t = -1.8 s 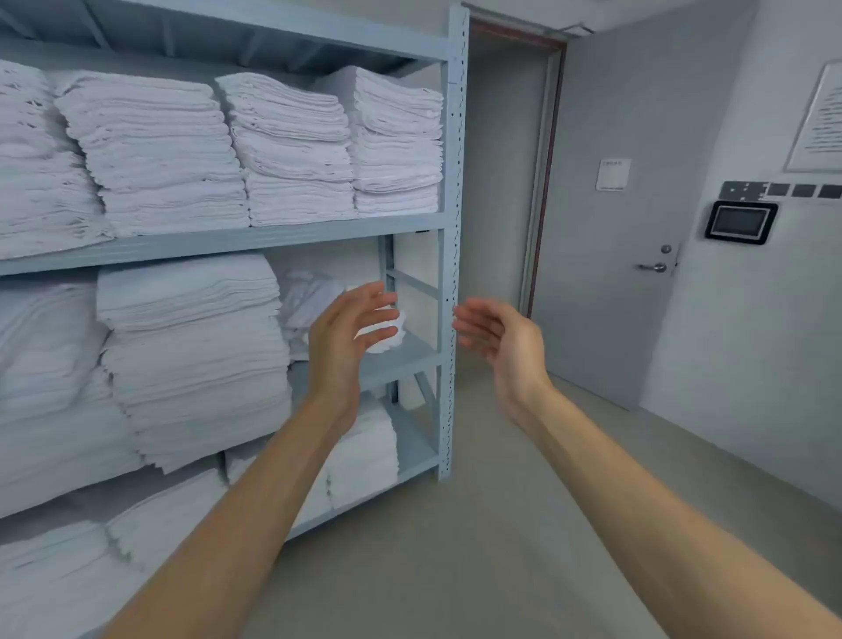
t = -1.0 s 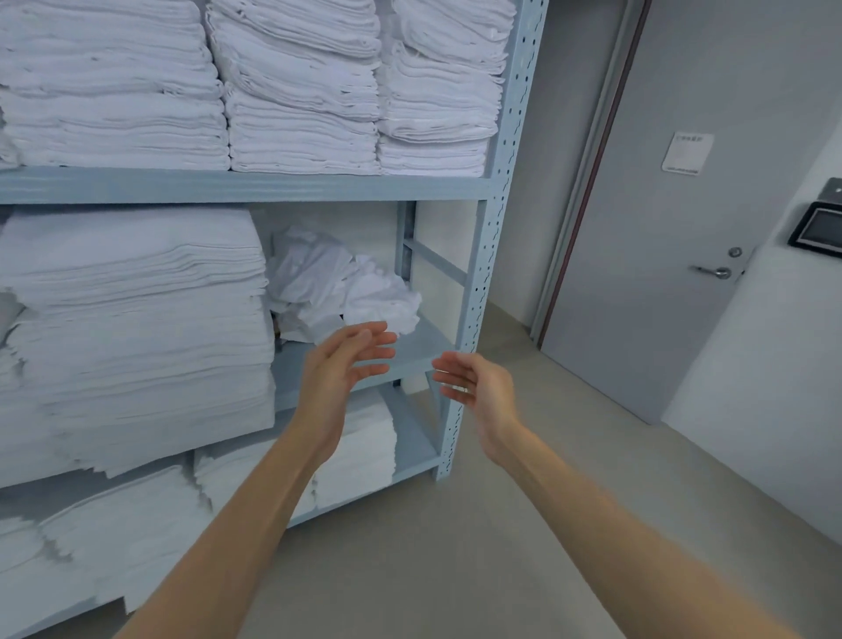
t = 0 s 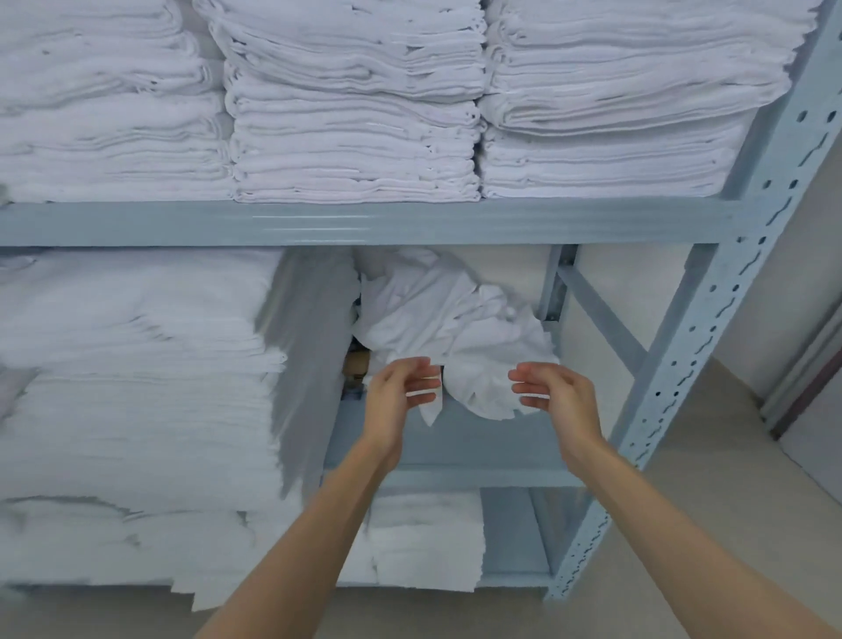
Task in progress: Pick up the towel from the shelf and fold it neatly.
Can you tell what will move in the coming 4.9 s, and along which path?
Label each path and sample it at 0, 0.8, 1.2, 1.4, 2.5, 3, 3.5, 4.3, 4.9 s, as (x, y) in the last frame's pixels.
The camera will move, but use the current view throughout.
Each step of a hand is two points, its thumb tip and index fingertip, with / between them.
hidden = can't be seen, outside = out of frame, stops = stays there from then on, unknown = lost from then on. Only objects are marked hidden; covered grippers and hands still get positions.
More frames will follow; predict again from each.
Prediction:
white towel: (492, 366) (492, 366) (492, 366) (492, 366) (494, 370) (472, 395) (494, 471) (564, 468) (510, 462)
left hand: (415, 367)/(430, 366) (443, 355)/(455, 358) (460, 345)/(470, 349) (473, 341)/(483, 343) (485, 324)/(506, 335) (482, 343)/(466, 337) (452, 377)/(479, 390) (585, 408)/(564, 359) (499, 344)/(487, 394)
right hand: (528, 373)/(514, 373) (495, 353)/(489, 354) (521, 364)/(522, 353) (523, 373)/(520, 350) (490, 297)/(492, 317) (449, 303)/(445, 331) (467, 410)/(475, 381) (598, 383)/(600, 390) (604, 430)/(625, 441)

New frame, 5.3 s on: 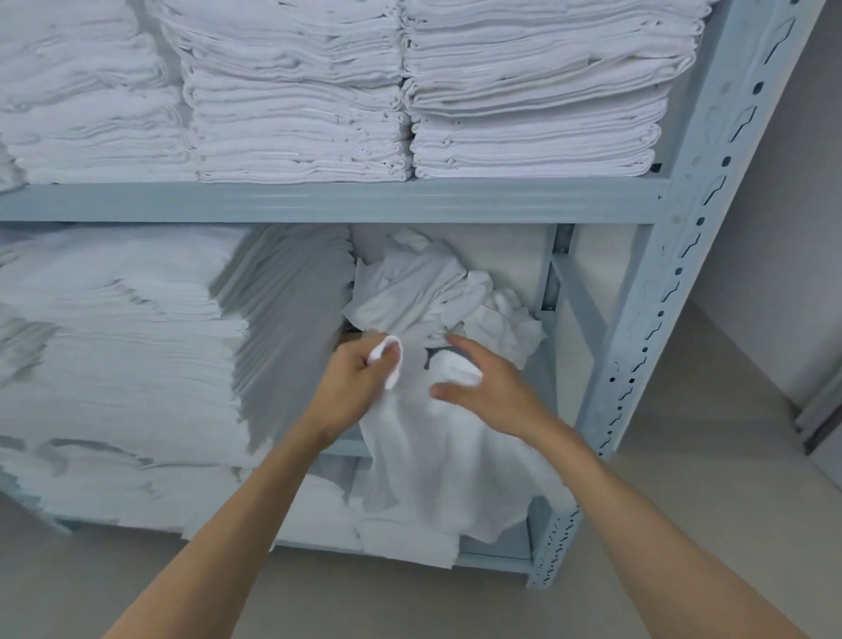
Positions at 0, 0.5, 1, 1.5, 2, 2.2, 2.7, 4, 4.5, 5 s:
white towel: (447, 448) (416, 444) (426, 470) (406, 528) (393, 479) (393, 502) (411, 542) (426, 511) (432, 522) (443, 534)
left hand: (395, 341)/(390, 378) (372, 380)/(376, 387) (426, 526)/(431, 531) (379, 426)/(407, 423) (377, 417)/(389, 399) (374, 417)/(381, 424) (348, 401)/(367, 413) (322, 412)/(316, 415) (297, 420)/(290, 420) (293, 431)/(298, 419)
right hand: (423, 387)/(436, 341) (363, 316)/(411, 334) (418, 310)/(427, 323) (453, 447)/(454, 481) (405, 452)/(401, 453) (426, 430)/(417, 432) (462, 422)/(435, 431) (555, 392)/(522, 420) (588, 429)/(602, 442) (587, 451)/(599, 446)

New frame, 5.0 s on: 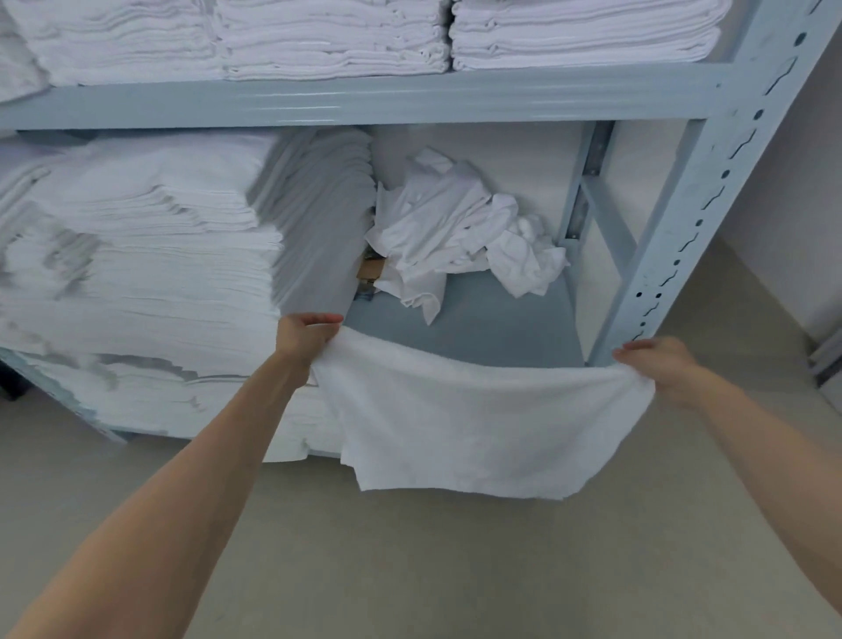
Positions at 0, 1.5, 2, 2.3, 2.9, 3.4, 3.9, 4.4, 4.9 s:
white towel: (474, 424) (520, 411) (524, 433) (534, 426) (523, 407) (529, 445) (530, 412) (522, 382) (526, 363)
left hand: (335, 331)/(339, 322) (398, 327)/(374, 343) (447, 333)/(429, 346) (497, 322)/(478, 339) (535, 316)/(519, 341) (524, 355)/(530, 356) (479, 333)/(490, 325) (512, 304)/(539, 282) (485, 355)/(475, 341)
right hand: (612, 354)/(623, 351) (655, 365)/(694, 381) (630, 358)/(651, 376) (575, 325)/(583, 340) (538, 329)/(554, 321) (538, 368)/(578, 381) (605, 351)/(626, 342) (542, 325)/(563, 325) (498, 254)/(535, 276)

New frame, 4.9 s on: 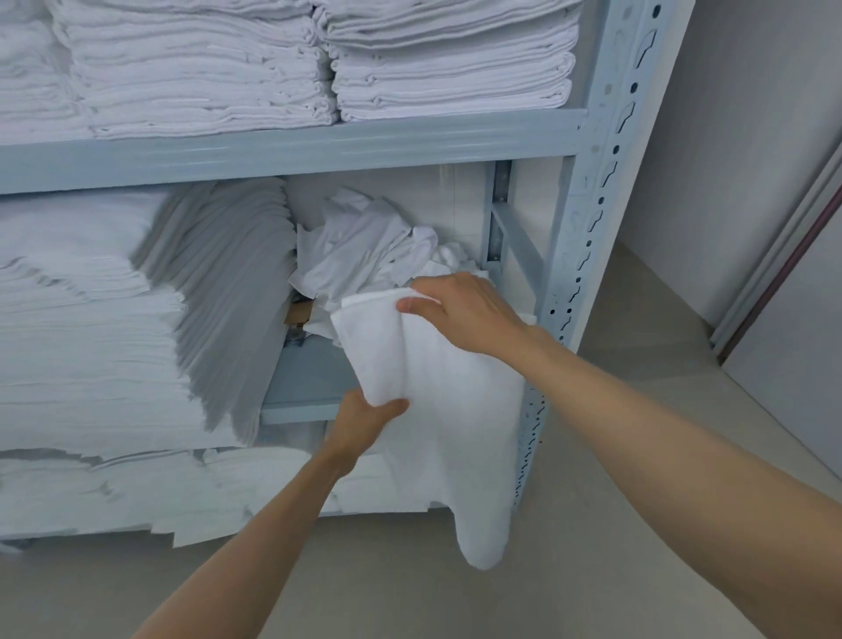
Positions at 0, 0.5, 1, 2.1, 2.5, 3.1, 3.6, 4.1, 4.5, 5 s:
white towel: (447, 402) (446, 439) (434, 449) (459, 438) (457, 447) (454, 409) (471, 411) (452, 424) (443, 370) (416, 384)
left hand: (410, 397)/(398, 384) (433, 358)/(439, 371) (381, 366)/(379, 379) (421, 407)/(420, 377) (419, 415)/(408, 397) (356, 311)/(390, 330) (404, 370)/(422, 385) (399, 400)/(400, 392) (369, 326)/(379, 310) (362, 388)/(375, 372)
right hand: (402, 299)/(440, 316) (511, 374)/(524, 390) (501, 377)/(495, 396) (511, 413)/(516, 378) (523, 424)/(524, 417) (540, 355)/(499, 375) (525, 374)/(511, 379) (512, 412)/(508, 398) (524, 339)/(507, 326) (499, 376)/(480, 379)

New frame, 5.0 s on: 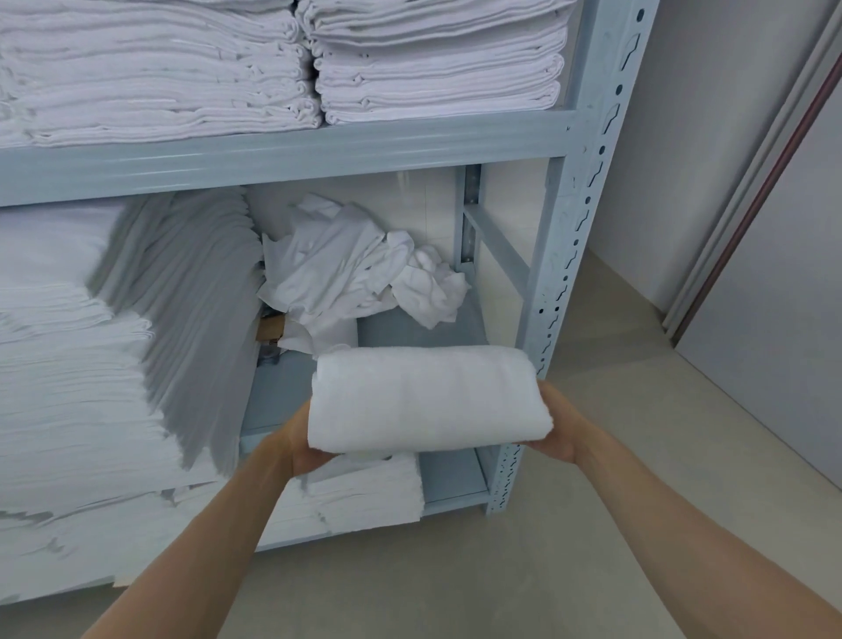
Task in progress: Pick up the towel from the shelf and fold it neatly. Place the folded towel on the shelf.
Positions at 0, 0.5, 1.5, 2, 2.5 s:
white towel: (428, 399) (420, 398) (444, 361) stops
left hand: (368, 408)/(380, 390) (339, 362)/(375, 380) (422, 363)/(413, 340) (432, 358)/(427, 343) (393, 283)/(392, 281)
right hand: (509, 382)/(490, 387) (485, 399)/(478, 396) (476, 351)/(476, 330) (469, 363)/(471, 348) (415, 301)/(415, 294)

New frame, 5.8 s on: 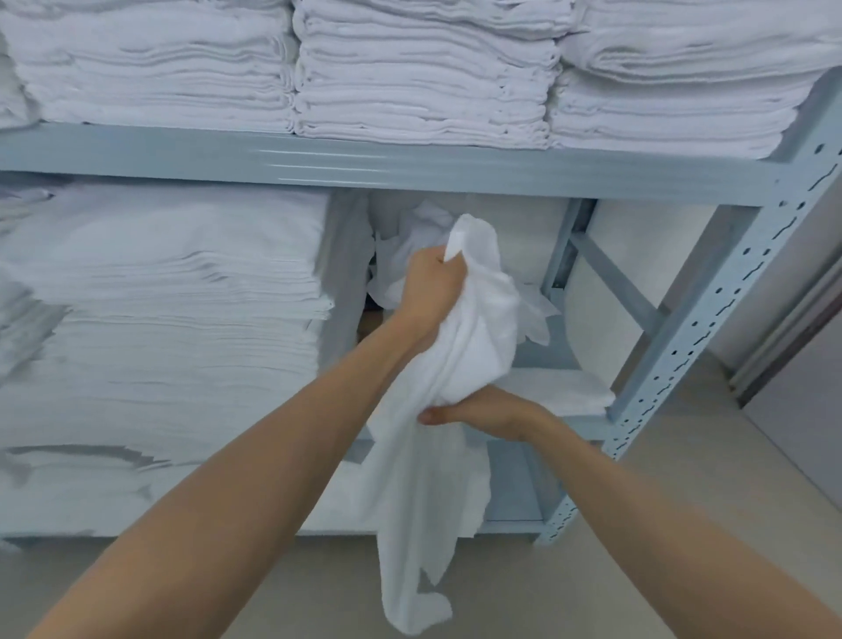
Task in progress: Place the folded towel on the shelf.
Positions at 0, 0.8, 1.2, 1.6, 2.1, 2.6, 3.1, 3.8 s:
white towel: (441, 395) (464, 442) (464, 420) (497, 482) (500, 473) (504, 462) (491, 459) (484, 476)
left hand: (464, 265)/(456, 275) (403, 349)/(454, 368) (436, 311)/(437, 292) (470, 355)/(484, 364) (458, 359)/(484, 362) (421, 326)/(425, 320) (414, 345)/(397, 363) (386, 356)/(391, 347)
right hand: (414, 419)/(410, 382) (517, 299)/(479, 325) (513, 418)/(487, 416) (486, 403)/(481, 395) (579, 370)/(518, 388) (619, 445)/(588, 446) (626, 457)/(628, 459) (652, 475)/(655, 476)

